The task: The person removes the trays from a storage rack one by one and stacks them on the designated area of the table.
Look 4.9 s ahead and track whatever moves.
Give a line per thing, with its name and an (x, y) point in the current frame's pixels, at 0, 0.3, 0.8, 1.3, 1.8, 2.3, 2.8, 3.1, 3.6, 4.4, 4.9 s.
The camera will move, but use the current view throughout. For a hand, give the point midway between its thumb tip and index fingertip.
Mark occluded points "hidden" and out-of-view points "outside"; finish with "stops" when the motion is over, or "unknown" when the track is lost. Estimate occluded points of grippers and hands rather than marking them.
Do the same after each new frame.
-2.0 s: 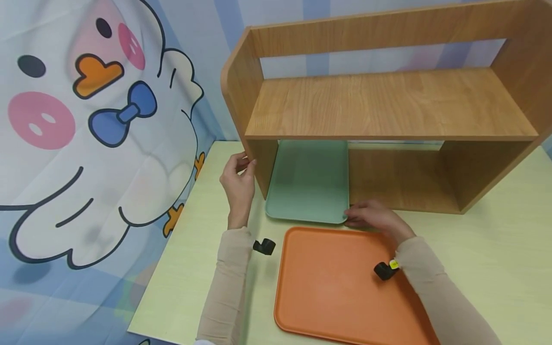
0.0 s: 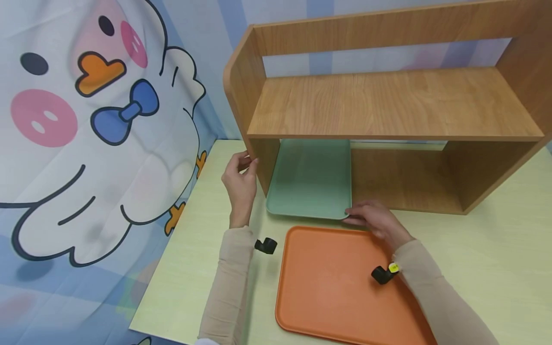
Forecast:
green plastic tray: (311, 170) (311, 169) (313, 170) (318, 173) (325, 178) (329, 183) (331, 188) (334, 193) (335, 202) (337, 216) (336, 230)
right hand: (341, 208) (343, 207) (349, 205) (360, 206) (370, 208) (377, 208) (382, 209) (386, 210) (389, 213) (395, 215) (394, 217)

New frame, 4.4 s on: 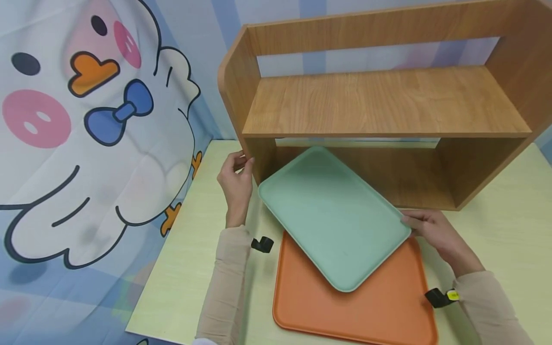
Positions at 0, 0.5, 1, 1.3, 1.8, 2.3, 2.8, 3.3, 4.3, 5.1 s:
green plastic tray: (333, 214) (332, 228) (333, 242) (336, 253) (342, 265) (347, 272) (351, 276) (352, 277) (355, 279) (355, 282)
right hand: (390, 212) (388, 214) (389, 217) (391, 218) (393, 220) (391, 221) stops

